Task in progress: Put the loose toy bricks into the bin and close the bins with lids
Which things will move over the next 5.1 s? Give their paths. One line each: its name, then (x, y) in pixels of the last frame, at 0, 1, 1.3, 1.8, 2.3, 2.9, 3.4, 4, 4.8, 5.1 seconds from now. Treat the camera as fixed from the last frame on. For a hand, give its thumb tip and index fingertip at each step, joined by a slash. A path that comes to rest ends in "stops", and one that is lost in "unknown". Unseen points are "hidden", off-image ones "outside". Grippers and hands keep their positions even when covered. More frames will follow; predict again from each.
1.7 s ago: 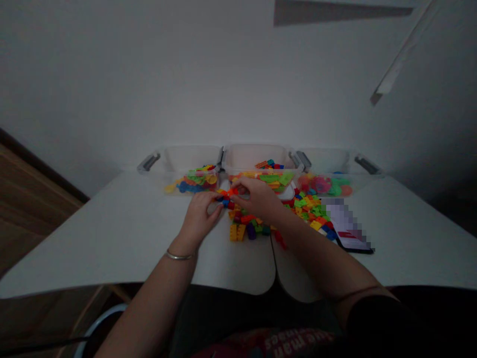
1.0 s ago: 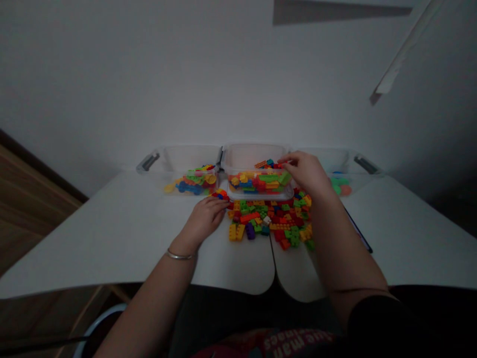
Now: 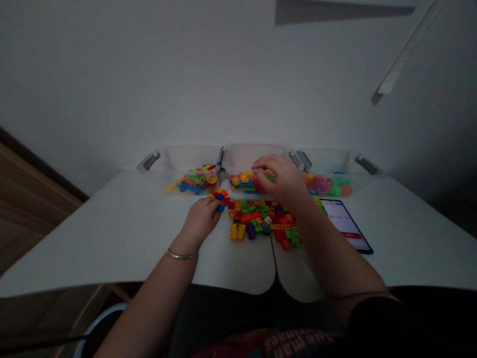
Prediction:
small blue brick: (221, 208) (229, 205) (229, 203) (280, 152) (279, 162) (277, 166) hidden hidden hidden hidden
small red brick: hidden hidden hidden hidden hidden hidden (213, 209) (215, 206) (229, 201) (232, 200)
small yellow brick: hidden hidden hidden hidden hidden hidden hidden (210, 204) (223, 201) (225, 201)
left hand: (218, 212)/(224, 206) (226, 206)/(226, 203) (225, 205)/(226, 199) (223, 210)/(225, 195) (227, 208)/(225, 193) (222, 209)/(225, 204) (212, 211)/(215, 199) (212, 206)/(211, 196) (224, 207)/(224, 197) (223, 206)/(224, 195)
right hand: (255, 171)/(251, 173) (229, 204)/(227, 203) (232, 202)/(230, 202) (282, 158)/(276, 158) (281, 162)/(277, 163) (280, 162)/(277, 163) (277, 158)/(272, 148) (238, 194)/(233, 192) (228, 207)/(225, 201) (232, 207)/(226, 201)

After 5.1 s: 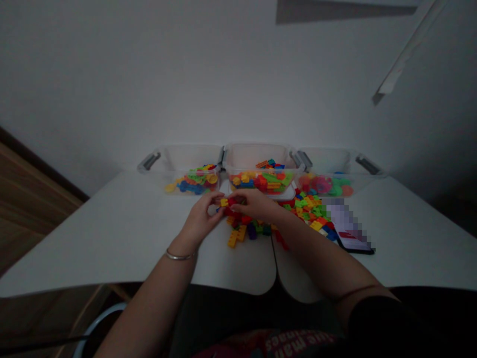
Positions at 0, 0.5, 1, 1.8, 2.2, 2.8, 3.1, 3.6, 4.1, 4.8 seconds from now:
small red brick: (232, 201) (248, 177) (282, 157) (279, 162) (277, 165) (277, 165) (277, 165) (277, 165) (277, 165) hidden
small yellow brick: (224, 202) (221, 203) (221, 203) (222, 204) (223, 202) (226, 206) (227, 207) (236, 200) (238, 205) (282, 162)
right hand: (231, 208)/(225, 202) (250, 182)/(241, 177) (282, 160)/(276, 151) (274, 160)/(267, 152) (237, 189)/(232, 181) (229, 208)/(225, 202) (228, 209)/(227, 204) (237, 201)/(233, 197) (242, 201)/(234, 202) (283, 161)/(277, 159)

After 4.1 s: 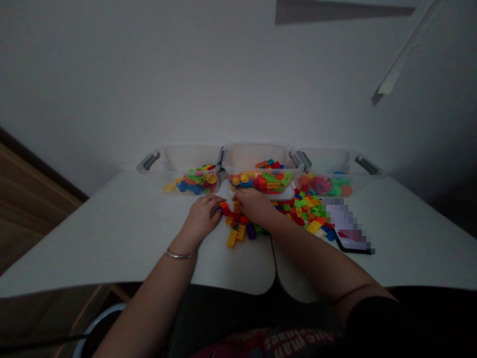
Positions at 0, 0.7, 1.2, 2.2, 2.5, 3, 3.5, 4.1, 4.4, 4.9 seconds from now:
small yellow brick: (237, 205) (281, 162) hidden hidden hidden hidden hidden hidden hidden hidden
small dark blue brick: (219, 209) (216, 211) (218, 212) (217, 206) (225, 203) (229, 206) (271, 161) (275, 163) hidden hidden
left hand: (220, 210)/(225, 202) (219, 213)/(224, 204) (221, 214)/(226, 204) (221, 210)/(220, 199) (226, 206)/(220, 193) (226, 208)/(225, 195) (221, 210)/(227, 203) (221, 212)/(229, 206) (219, 212)/(228, 205) (224, 205)/(227, 193)
right hand: (241, 202)/(233, 202) (282, 162)/(276, 159) (267, 168)/(266, 171) (237, 202)/(233, 197) (232, 208)/(225, 199) (231, 209)/(223, 204) (273, 165)/(267, 158) (277, 162)/(272, 161) stops

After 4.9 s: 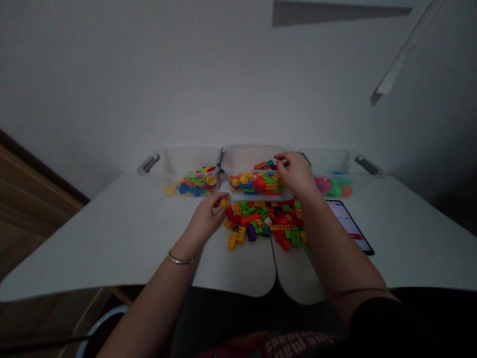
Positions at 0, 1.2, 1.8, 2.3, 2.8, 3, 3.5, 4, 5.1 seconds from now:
small yellow brick: (224, 202) (235, 182) (281, 154) (282, 160) hidden hidden hidden hidden hidden
small red brick: (229, 211) (229, 211) (229, 211) (228, 204) (232, 199) (236, 194) (242, 187) (243, 188) (283, 157)
left hand: (225, 207)/(228, 195) (240, 187)/(233, 179) (236, 193)/(236, 192) (229, 206)/(236, 202) (233, 200)/(235, 199) (239, 192)/(237, 193) (244, 188)/(240, 187) (242, 186)/(237, 184) (237, 184)/(232, 182)
right hand: (277, 162)/(273, 159) (238, 186)/(229, 184) (278, 157)/(274, 156) (282, 158)/(279, 160) (282, 156)/(278, 161) (280, 155)/(276, 155) (247, 185)/(239, 182) (246, 189)/(240, 184) (286, 158)/(280, 158)

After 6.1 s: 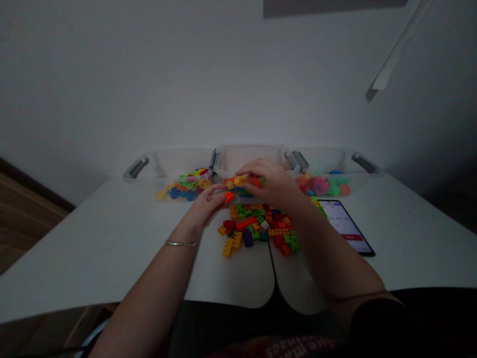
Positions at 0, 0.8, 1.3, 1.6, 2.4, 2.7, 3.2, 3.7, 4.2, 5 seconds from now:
small orange brick: (229, 198) (232, 200) (256, 167) (278, 154) (274, 167) (274, 169) (274, 169) (274, 169) (274, 169) hidden
yellow rectangular brick: (233, 213) (233, 213) (233, 213) (233, 213) (233, 213) (230, 212) (233, 197) (231, 199) (233, 197) (276, 165)
left hand: (227, 196)/(225, 188) (231, 200)/(229, 190) (231, 198)/(227, 194) (230, 205)/(230, 201) (225, 211)/(232, 210) (225, 210)/(229, 210) (231, 201)/(225, 200) (229, 194)/(223, 195) (229, 195)/(226, 196) (235, 212)/(241, 208)
right hand: (244, 183)/(235, 178) (233, 202)/(228, 199) (259, 172)/(253, 167) (279, 159)/(275, 157) (275, 162)/(271, 167) (273, 162)/(269, 164) (247, 181)/(239, 179) (236, 199)/(227, 196) (238, 196)/(230, 194) (278, 163)/(274, 160)

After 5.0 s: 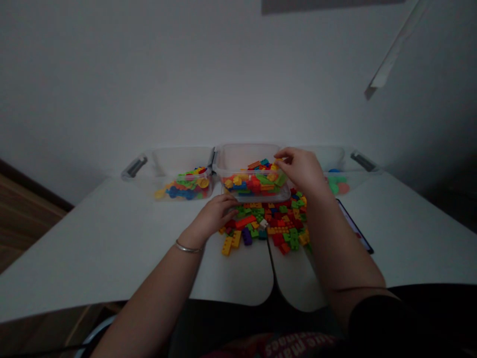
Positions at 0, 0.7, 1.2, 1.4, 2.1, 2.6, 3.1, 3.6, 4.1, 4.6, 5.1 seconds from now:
lime green brick: hidden (232, 210) (236, 198) (230, 190) (234, 190) (249, 175) (275, 160) hidden hidden hidden hidden
small green brick: hidden hidden (240, 207) (240, 207) (240, 207) (240, 207) (240, 207) (238, 207) (232, 209) (237, 203) (236, 198)
left hand: (236, 210)/(242, 206) (236, 215)/(238, 209) (235, 197)/(234, 193) (228, 189)/(227, 186) (231, 191)/(230, 184) (236, 197)/(234, 191) (231, 208)/(241, 205) (233, 209)/(241, 206) (227, 211)/(232, 207) (237, 207)/(232, 202) (235, 199)/(230, 192)
right hand: (278, 161)/(275, 158) (264, 164)/(264, 169) (266, 161)/(260, 156) (249, 178)/(244, 174) (236, 194)/(231, 189) (252, 181)/(246, 173) (277, 161)/(275, 158) (276, 160)/(274, 168) (268, 159)/(262, 160) (238, 189)/(235, 189) (237, 199)/(230, 193)

